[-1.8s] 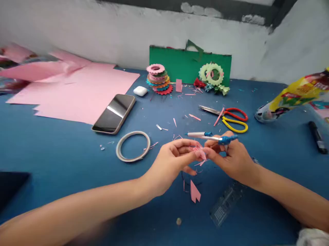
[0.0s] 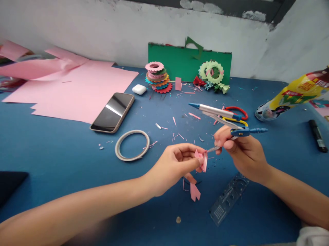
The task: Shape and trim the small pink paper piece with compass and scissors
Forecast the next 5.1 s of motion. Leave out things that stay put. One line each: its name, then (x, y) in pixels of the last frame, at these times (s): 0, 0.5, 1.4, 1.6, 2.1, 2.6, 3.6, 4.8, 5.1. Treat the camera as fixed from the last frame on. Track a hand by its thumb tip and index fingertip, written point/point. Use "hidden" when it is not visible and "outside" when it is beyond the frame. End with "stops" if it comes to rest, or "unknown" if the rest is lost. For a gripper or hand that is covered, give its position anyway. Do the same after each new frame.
blue and silver drawing compass: (230, 124) (226, 127) (241, 130) (233, 130) (227, 121) (230, 139) (225, 137) (231, 151) (230, 156)
right hand: (225, 143)/(219, 149) (222, 147)/(217, 152) (232, 149)/(224, 153) (227, 151)/(219, 155) (228, 138)/(220, 143) (222, 158)/(219, 160) (219, 155)/(217, 158) (224, 157)/(220, 162) (225, 159)/(222, 165)

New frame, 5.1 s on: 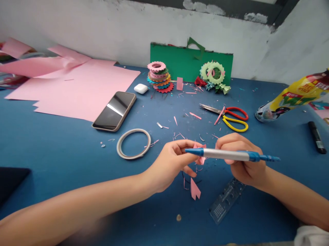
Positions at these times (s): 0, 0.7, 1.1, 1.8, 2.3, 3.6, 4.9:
blue and silver drawing compass: (231, 155) (226, 148) (225, 153) (237, 156) (236, 159) (214, 130) (214, 132)
right hand: (227, 158)/(223, 164) (223, 155)/(219, 160) (224, 158)/(221, 163) (230, 158)/(223, 161) (227, 159)/(222, 159) (214, 138)/(218, 139) (205, 158)/(205, 152)

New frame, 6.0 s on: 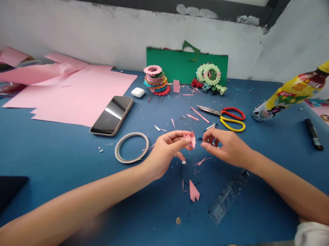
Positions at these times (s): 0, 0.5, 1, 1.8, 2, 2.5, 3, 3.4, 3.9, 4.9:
small folded pink paper piece: (191, 140) (188, 134) (185, 131) (187, 137) (187, 136) (188, 138) (191, 141) (192, 143) stops
notched pink paper piece: (194, 192) (194, 192) (194, 192) (182, 187) (185, 169) (199, 141) (197, 142) (196, 144) (196, 142) hidden
left hand: (192, 139)/(193, 135) (188, 133)/(189, 129) (186, 132)/(186, 127) (189, 138)/(189, 132) (188, 137)/(189, 132) (190, 139)/(190, 133) (192, 144)/(192, 137) (191, 146)/(192, 140) (191, 146)/(192, 138) (189, 146)/(194, 140)
right hand: (204, 145)/(204, 141) (200, 152)/(199, 152) (199, 171)/(200, 170) (187, 189)/(176, 187) (188, 172)/(182, 167) (198, 142)/(202, 137) (196, 143)/(197, 139) (196, 143)/(197, 140) (196, 142)/(198, 140) (194, 143)/(196, 143)

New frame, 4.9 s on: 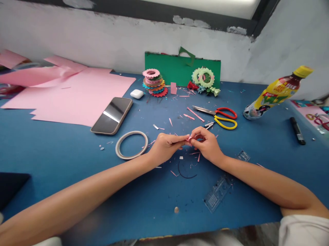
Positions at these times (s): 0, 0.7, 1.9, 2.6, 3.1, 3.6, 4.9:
small folded pink paper piece: (189, 139) (188, 135) (188, 134) (186, 138) (185, 145) (187, 149) (179, 136)
left hand: (185, 142)/(190, 137) (187, 137)/(188, 130) (190, 141)/(190, 131) (188, 142)/(187, 133) (186, 144)/(187, 144) (187, 148)/(191, 148) (183, 138)/(178, 139)
right hand: (190, 139)/(192, 139) (188, 140)/(192, 132) (190, 138)/(191, 132) (189, 145)/(186, 138) (194, 145)/(192, 146) (194, 147)/(193, 149) (207, 123)/(208, 118)

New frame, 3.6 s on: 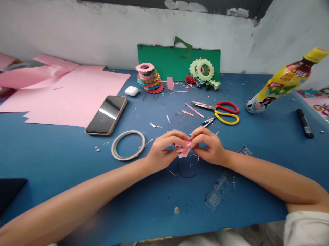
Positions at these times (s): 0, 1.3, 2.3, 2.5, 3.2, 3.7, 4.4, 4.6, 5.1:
small folded pink paper piece: (185, 148) (176, 135) (187, 144) (186, 142) (170, 123) stops
red and yellow handled scissors: (217, 110) (217, 110) (215, 109) (215, 106) (207, 117) (208, 121) (208, 118) stops
left hand: (185, 147)/(189, 148) (180, 137)/(175, 137) (183, 147)/(181, 143) (183, 145)/(186, 141) (173, 123)/(172, 117) (171, 125)/(168, 121) (173, 126)/(168, 123) (173, 126)/(169, 123) (173, 125)/(171, 121)
right hand: (193, 146)/(191, 149) (207, 119)/(207, 113) (220, 115)/(220, 108) (219, 111)/(220, 105) (210, 125)/(215, 111) (213, 125)/(216, 116) (216, 121)/(217, 113) stops

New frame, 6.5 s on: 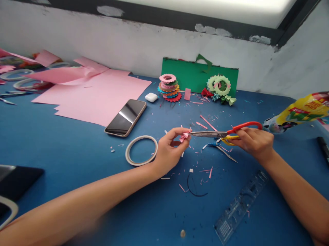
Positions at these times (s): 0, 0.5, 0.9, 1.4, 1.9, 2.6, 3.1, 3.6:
small folded pink paper piece: (186, 136) (187, 138) (190, 143) (194, 147) (192, 147) (196, 152) stops
red and yellow handled scissors: (225, 135) (227, 135) (229, 136) (232, 138) (229, 140) (241, 175) (244, 179) (243, 180)
left hand: (190, 139)/(190, 132) (190, 141)/(192, 134) (190, 147)/(196, 139) (193, 151)/(200, 144) (190, 148)/(198, 142) (196, 153)/(203, 146) stops
right hand: (230, 136)/(235, 132) (230, 138)/(236, 132) (231, 135)/(239, 131) (232, 134)/(240, 131) (231, 141)/(236, 132) (248, 196)/(248, 192) (245, 193)/(253, 197) (246, 196)/(253, 198)

